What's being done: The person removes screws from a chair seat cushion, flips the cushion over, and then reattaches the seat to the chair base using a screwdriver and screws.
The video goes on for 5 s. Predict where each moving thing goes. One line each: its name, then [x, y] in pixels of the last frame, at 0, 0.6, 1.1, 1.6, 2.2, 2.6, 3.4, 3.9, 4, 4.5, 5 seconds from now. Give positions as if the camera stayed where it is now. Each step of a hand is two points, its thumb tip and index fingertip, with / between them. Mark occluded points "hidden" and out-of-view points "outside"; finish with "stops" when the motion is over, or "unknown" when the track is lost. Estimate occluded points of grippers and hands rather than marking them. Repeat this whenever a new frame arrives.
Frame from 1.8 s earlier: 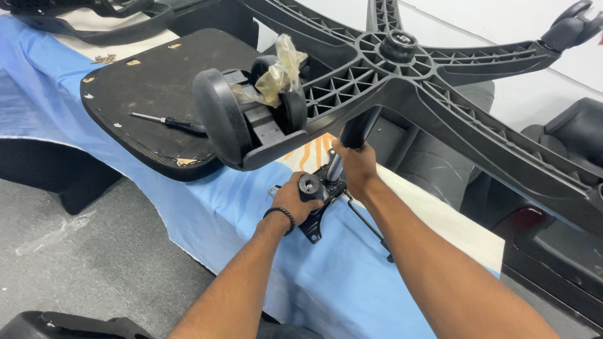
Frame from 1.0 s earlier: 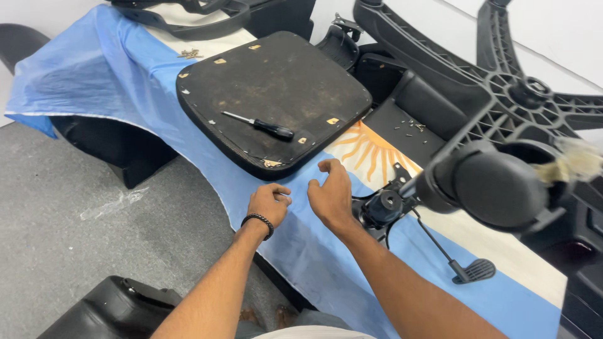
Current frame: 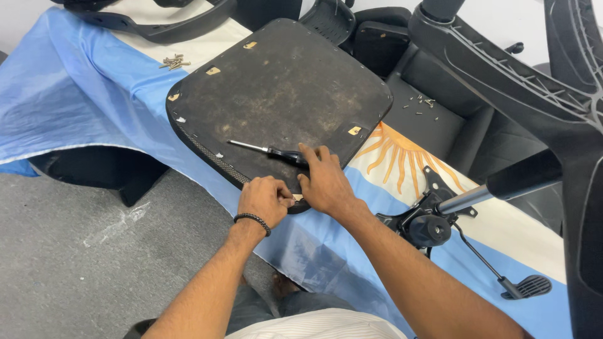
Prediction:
black-handled screwdriver: [278, 153] [287, 158] [317, 175] [317, 172] [312, 171] [308, 167] [305, 156] [307, 154] [307, 154] [307, 164] [311, 172]
left hand: [291, 201]/[288, 200] [288, 197]/[286, 194] [288, 207]/[292, 192] [290, 209]/[294, 198] [290, 204]/[293, 197] [291, 205]/[294, 197] [295, 206]/[293, 196] [301, 191]/[297, 183] [301, 192]/[296, 185] [300, 199]/[298, 188] [297, 202]/[300, 191]
right hand: [303, 180]/[304, 145] [306, 166]/[314, 167] [315, 178]/[328, 171] [320, 169]/[327, 170] [314, 168]/[322, 169] [305, 172]/[321, 154] [297, 150]/[305, 140] [299, 155]/[303, 146] [299, 156]/[304, 146] [295, 170]/[310, 158] [309, 159]/[336, 175]

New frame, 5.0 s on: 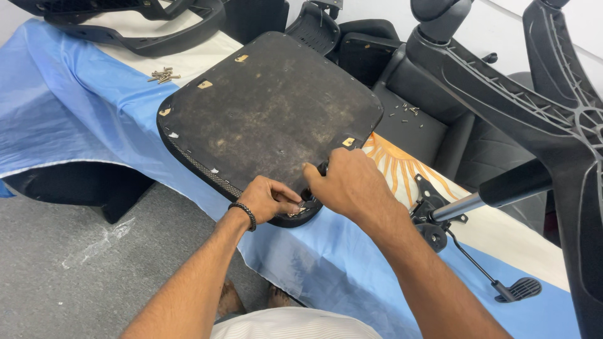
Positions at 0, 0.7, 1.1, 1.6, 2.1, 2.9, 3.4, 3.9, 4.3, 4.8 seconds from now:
left hand: [296, 212]/[298, 201] [277, 205]/[291, 203] [288, 215]/[290, 204] [285, 214]/[294, 204] [287, 216]/[295, 207] stops
right hand: [310, 170]/[337, 185] [310, 196]/[321, 185] [314, 190]/[330, 192] [323, 196]/[332, 194] [316, 195]/[319, 180] [309, 184]/[323, 176] [301, 189]/[316, 161] [305, 188]/[327, 175] [304, 185]/[326, 176] [305, 180]/[330, 181]

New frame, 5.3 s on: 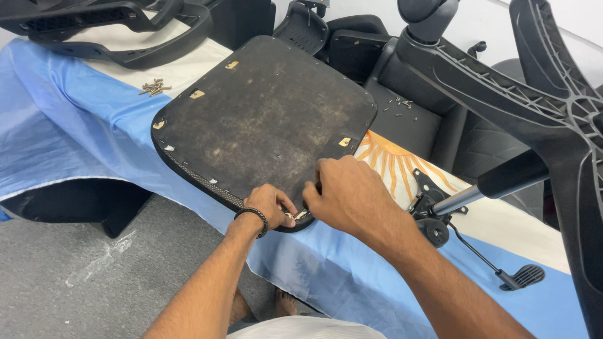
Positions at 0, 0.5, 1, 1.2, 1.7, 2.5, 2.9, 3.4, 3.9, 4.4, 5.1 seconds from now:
black-handled screwdriver: [316, 189] [312, 189] [308, 191] [312, 190] [311, 188] [314, 186] [309, 185] [308, 180] [308, 178] [313, 180] [319, 177]
left hand: [293, 225]/[294, 213] [293, 226]/[294, 214] [293, 226]/[295, 213] [294, 226]/[295, 214] [294, 226]/[295, 213] [298, 228]/[299, 214] [298, 209]/[300, 205] [300, 208]/[295, 202] [301, 209]/[295, 202] [304, 210]/[298, 201] [306, 209]/[300, 201]
right hand: [313, 189]/[328, 193] [310, 197]/[320, 180] [296, 197]/[316, 175] [310, 191]/[330, 200] [307, 193]/[321, 190] [309, 185]/[326, 181] [299, 182]/[307, 166] [297, 181]/[310, 158] [299, 182]/[306, 157] [299, 179]/[311, 158] [304, 185]/[306, 171]

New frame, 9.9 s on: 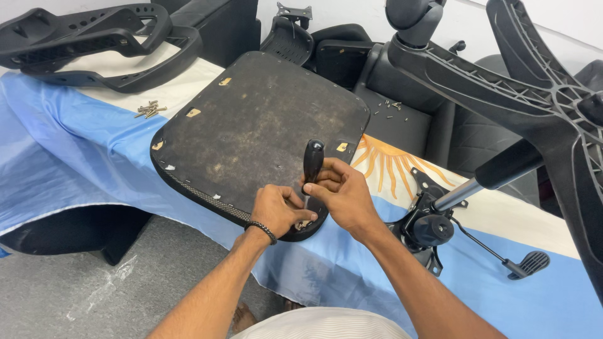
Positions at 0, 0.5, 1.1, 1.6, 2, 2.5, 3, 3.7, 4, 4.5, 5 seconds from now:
left hand: [313, 217]/[302, 210] [314, 220]/[304, 213] [305, 226]/[306, 218] [301, 231]/[305, 224] [306, 232]/[302, 225] [305, 234]/[300, 226] [299, 230]/[303, 225] [306, 231]/[301, 222] [302, 226]/[301, 221] [307, 225]/[307, 218] [308, 224]/[298, 222]

